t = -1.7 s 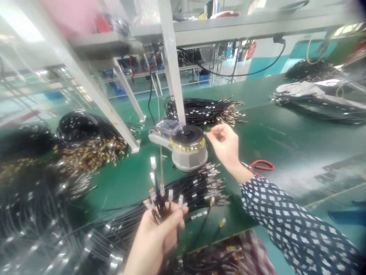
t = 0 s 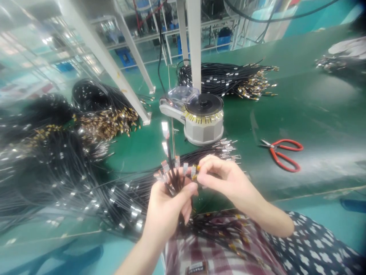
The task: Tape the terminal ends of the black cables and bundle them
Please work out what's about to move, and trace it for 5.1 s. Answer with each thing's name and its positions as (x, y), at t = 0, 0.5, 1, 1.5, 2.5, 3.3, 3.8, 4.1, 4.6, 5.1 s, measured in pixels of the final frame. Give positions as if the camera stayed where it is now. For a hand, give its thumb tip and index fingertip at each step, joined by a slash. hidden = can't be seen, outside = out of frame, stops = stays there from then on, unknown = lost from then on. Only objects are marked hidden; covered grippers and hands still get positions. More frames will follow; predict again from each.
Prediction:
bunch of black cables with silver terminals: (176, 182) (176, 182) (177, 181) (175, 180) (176, 179) (177, 178) (174, 177) (183, 180) stops
small piece of yellow tape: (198, 167) (197, 167) (197, 166) (197, 165) hidden (194, 165) (200, 158) (200, 162) (206, 158) (201, 162)
left hand: (198, 181)/(192, 173) (199, 182)/(193, 176) (195, 177)/(191, 177) (195, 180)/(189, 178) (194, 178)/(194, 186) (198, 179)/(198, 185) (190, 174)/(193, 177) (200, 182)/(200, 183) (198, 180)/(193, 172) (199, 181)/(194, 171)
right hand: (197, 177)/(203, 182) (195, 177)/(202, 181) (195, 175)/(201, 181) (197, 174)/(199, 180) (194, 174)/(199, 182) (200, 169)/(197, 177) (200, 166)/(203, 175) (203, 173)/(207, 181) (205, 168)/(214, 164) (199, 176)/(208, 170)

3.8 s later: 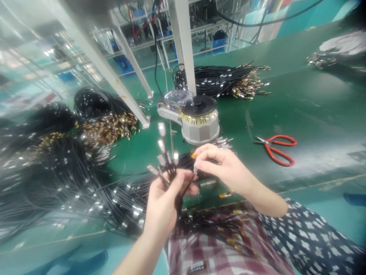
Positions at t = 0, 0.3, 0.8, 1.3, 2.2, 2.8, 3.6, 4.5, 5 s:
bunch of black cables with silver terminals: (171, 175) (180, 178) (176, 178) (178, 178) (173, 175) (172, 178) (175, 176) (178, 173) (165, 176)
left hand: (186, 171)/(189, 174) (196, 179)/(196, 180) (193, 176)/(189, 169) (195, 178)/(191, 169) (188, 169)/(190, 171) (191, 176)/(186, 178) (195, 178)/(187, 177) (193, 171)/(196, 174) (185, 172)/(187, 169)
right hand: (195, 163)/(198, 171) (198, 169)/(202, 177) (199, 165)/(208, 161) (194, 172)/(202, 167) (193, 170)/(203, 166) (192, 169)/(204, 162) (193, 167)/(207, 163) (196, 155)/(198, 154) (197, 161)/(201, 170)

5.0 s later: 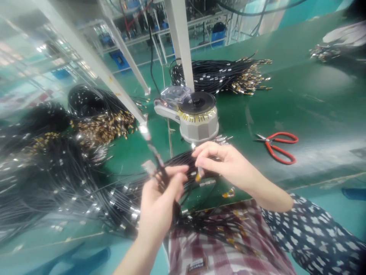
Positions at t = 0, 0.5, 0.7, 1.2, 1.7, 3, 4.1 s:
bunch of black cables with silver terminals: (162, 179) (182, 179) (186, 180) (193, 184) (207, 189) (202, 197) (168, 192)
red-handled scissors: (277, 144) (277, 144) (274, 143) (278, 148) (279, 189) (274, 163) (271, 144)
left hand: (183, 173)/(186, 170) (202, 179)/(204, 182) (206, 181)/(208, 177) (215, 190)/(217, 188) (224, 198)/(227, 200) (215, 199)/(212, 209) (185, 184)/(187, 187)
right hand: (196, 162)/(200, 172) (220, 149)/(215, 149) (263, 144)/(263, 141) (278, 145)/(285, 149) (260, 209)/(260, 200) (256, 170)/(268, 167) (229, 178)/(225, 177)

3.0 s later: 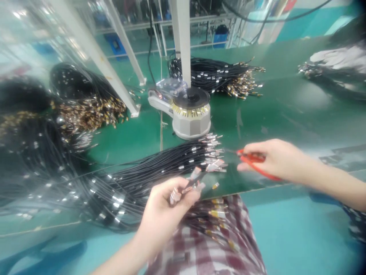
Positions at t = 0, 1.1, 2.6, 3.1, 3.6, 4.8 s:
bunch of black cables with silver terminals: (186, 188) (152, 181) (167, 176) (170, 177) (171, 177) (166, 170)
red-handled scissors: (254, 161) (255, 144) stops
small piece of yellow tape: hidden (206, 169) (191, 168) (183, 171) (183, 171) (181, 168)
left hand: (198, 190)/(194, 200) (170, 174)/(172, 177) (182, 173)/(180, 168) (185, 176)/(183, 168) (185, 176)/(184, 168) (182, 171)/(180, 173)
right hand: (238, 167)/(249, 165) (213, 172)/(209, 171) (191, 166)/(194, 172) (185, 171)/(190, 176) (185, 169)/(190, 175) (183, 166)/(184, 173)

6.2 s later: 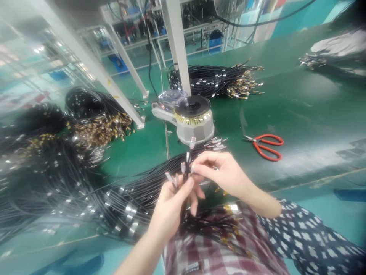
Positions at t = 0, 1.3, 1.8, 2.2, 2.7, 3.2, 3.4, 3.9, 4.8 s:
bunch of black cables with silver terminals: (183, 180) (189, 184) (194, 192) (206, 203) (206, 204) (206, 208) (207, 210) stops
red-handled scissors: (264, 144) (261, 144) (268, 168) (270, 179) (275, 204) (275, 205) (274, 208) stops
left hand: (194, 177)/(201, 183) (204, 184)/(205, 185) (216, 194)/(217, 194) (225, 210)/(228, 211) (225, 210)/(224, 207) (225, 212)/(227, 215) (226, 217)/(227, 221) (225, 216)/(222, 225) (224, 215)/(224, 225)
right hand: (193, 168)/(195, 170) (260, 146)/(259, 143) (265, 168)/(260, 173) unknown

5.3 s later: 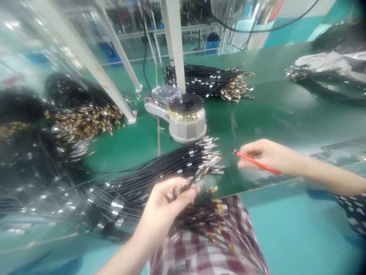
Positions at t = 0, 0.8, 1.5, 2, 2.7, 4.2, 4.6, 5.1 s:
bunch of black cables with silver terminals: (183, 189) (175, 174) (159, 169) (161, 170) (161, 173) (168, 175) (168, 175) (163, 168)
red-handled scissors: (255, 162) (257, 145) stops
small piece of yellow tape: hidden hidden hidden hidden (195, 115) (177, 169) (177, 167) (175, 166)
left hand: (197, 189)/(196, 197) (188, 174)/(189, 178) (171, 166)/(169, 169) (173, 168)/(174, 171) (175, 169)/(175, 172) (180, 174)/(181, 167) (181, 173)/(180, 167) (176, 166)/(175, 174)
right hand: (235, 168)/(251, 170) (175, 136)/(178, 143) (203, 109)/(204, 115) (202, 108)/(202, 112) (195, 114)/(199, 110) (179, 169)/(184, 173) (180, 167)/(185, 172) (181, 164)/(183, 169)

